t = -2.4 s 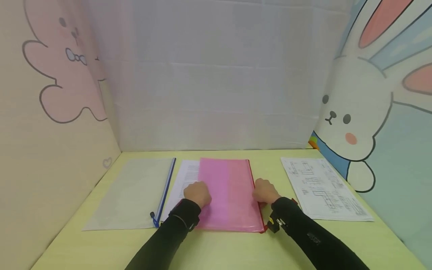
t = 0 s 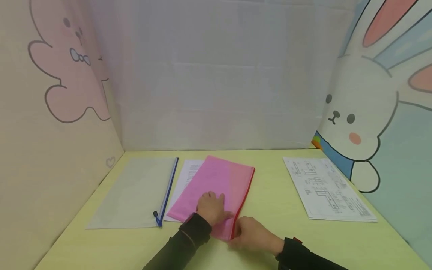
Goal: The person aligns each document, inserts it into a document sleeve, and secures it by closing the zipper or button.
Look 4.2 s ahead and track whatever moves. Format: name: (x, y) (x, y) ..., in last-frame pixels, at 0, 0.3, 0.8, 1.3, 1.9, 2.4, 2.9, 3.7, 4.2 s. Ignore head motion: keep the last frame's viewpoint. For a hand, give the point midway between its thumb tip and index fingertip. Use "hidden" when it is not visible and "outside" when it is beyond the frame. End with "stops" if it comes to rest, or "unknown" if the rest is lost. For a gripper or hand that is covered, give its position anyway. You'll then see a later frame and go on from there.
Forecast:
left hand: (225, 207) (226, 206) (225, 214) (223, 220) stops
right hand: (231, 242) (234, 245) (230, 247) (217, 240) (233, 240) (234, 237) (236, 232) (238, 229) (239, 227)

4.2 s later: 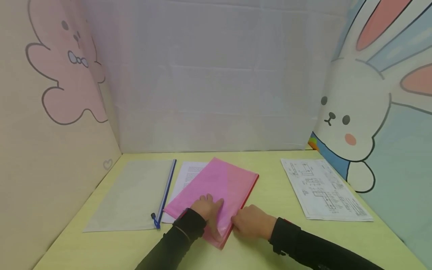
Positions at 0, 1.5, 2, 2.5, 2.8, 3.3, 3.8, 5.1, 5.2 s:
right hand: (237, 227) (239, 223) (241, 220) (241, 219) (242, 218) (243, 218) (244, 215) stops

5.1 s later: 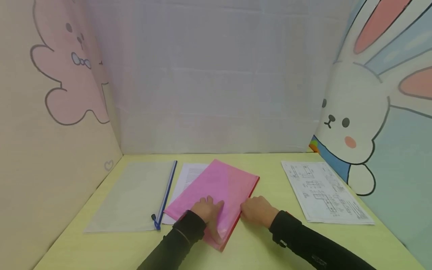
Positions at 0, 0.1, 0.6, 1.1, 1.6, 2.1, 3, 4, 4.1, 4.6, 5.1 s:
right hand: (245, 214) (245, 214) (245, 213) (247, 209) (247, 209) (249, 207) (250, 203) (251, 200) (251, 199) (252, 199) (254, 195)

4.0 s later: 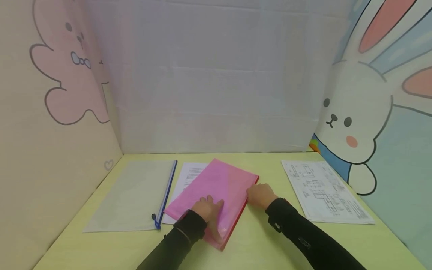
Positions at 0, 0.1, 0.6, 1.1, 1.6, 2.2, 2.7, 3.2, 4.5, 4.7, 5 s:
right hand: (251, 199) (251, 199) (252, 199) (254, 194) (254, 193) (256, 194) (257, 192) (258, 193) (262, 192) stops

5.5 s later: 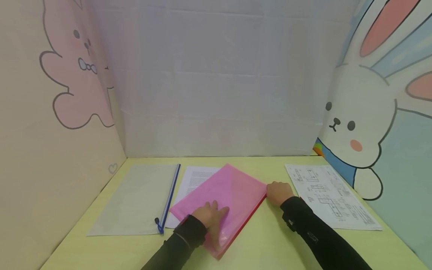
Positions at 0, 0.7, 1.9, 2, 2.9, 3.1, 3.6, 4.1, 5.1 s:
pink zippered document sleeve: (221, 206) (222, 207) (222, 207) (222, 207) (222, 206) (223, 206) (226, 204) (230, 201) (229, 199)
left hand: (223, 229) (223, 228) (222, 229) (222, 229) (222, 228) (225, 229) (230, 230) (236, 226) (235, 227)
right hand: (271, 194) (273, 194) (255, 198) (248, 204) (228, 223) (231, 224) (241, 222) (241, 210) (281, 192)

